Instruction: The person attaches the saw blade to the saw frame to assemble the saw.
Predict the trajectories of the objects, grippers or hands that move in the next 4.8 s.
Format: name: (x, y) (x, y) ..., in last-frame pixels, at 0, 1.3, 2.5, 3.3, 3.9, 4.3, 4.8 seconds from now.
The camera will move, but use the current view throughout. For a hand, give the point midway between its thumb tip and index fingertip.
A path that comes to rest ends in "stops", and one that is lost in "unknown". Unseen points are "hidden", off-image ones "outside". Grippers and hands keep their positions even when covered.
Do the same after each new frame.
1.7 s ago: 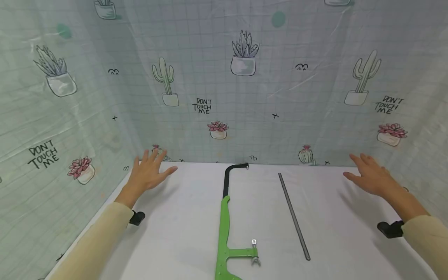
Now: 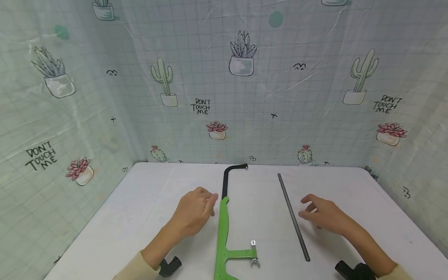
gray metal saw blade: (294, 217) (293, 216) (293, 217) (292, 216) (290, 211) (287, 206) (279, 203)
left hand: (212, 207) (243, 249) (239, 258) stops
right hand: (299, 209) (291, 214) (293, 218) (292, 213) (288, 210) (286, 206) (279, 202)

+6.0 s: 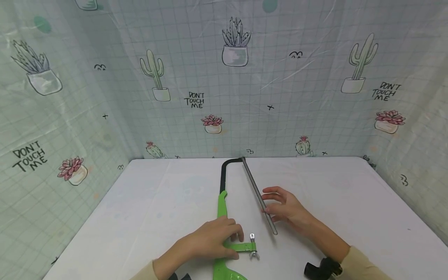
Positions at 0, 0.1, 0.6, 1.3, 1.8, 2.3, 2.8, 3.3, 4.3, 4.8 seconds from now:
gray metal saw blade: (260, 196) (260, 197) (257, 197) (256, 194) (256, 194) (256, 195) (257, 194) (256, 196) (250, 198) (248, 200)
right hand: (263, 199) (263, 200) (261, 204) (262, 205) (261, 204) (261, 205) (261, 205) (259, 210) (253, 214) (252, 216)

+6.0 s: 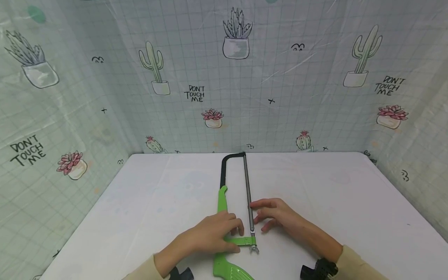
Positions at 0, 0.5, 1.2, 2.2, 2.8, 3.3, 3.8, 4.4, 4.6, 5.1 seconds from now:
right hand: (253, 209) (254, 208) (254, 208) (253, 208) (253, 210) (252, 210) (253, 209) (259, 226) (257, 233) (263, 251)

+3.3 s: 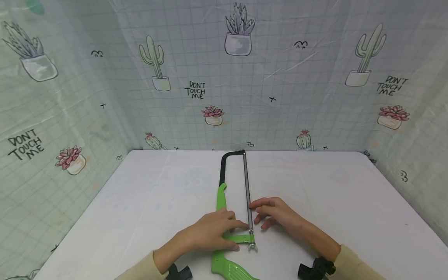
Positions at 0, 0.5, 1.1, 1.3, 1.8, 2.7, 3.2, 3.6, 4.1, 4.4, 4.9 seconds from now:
left hand: (242, 241) (242, 241) (235, 245) stops
right hand: (251, 209) (252, 208) (258, 225) (256, 232) (263, 249) (256, 255) (257, 257) (255, 256) stops

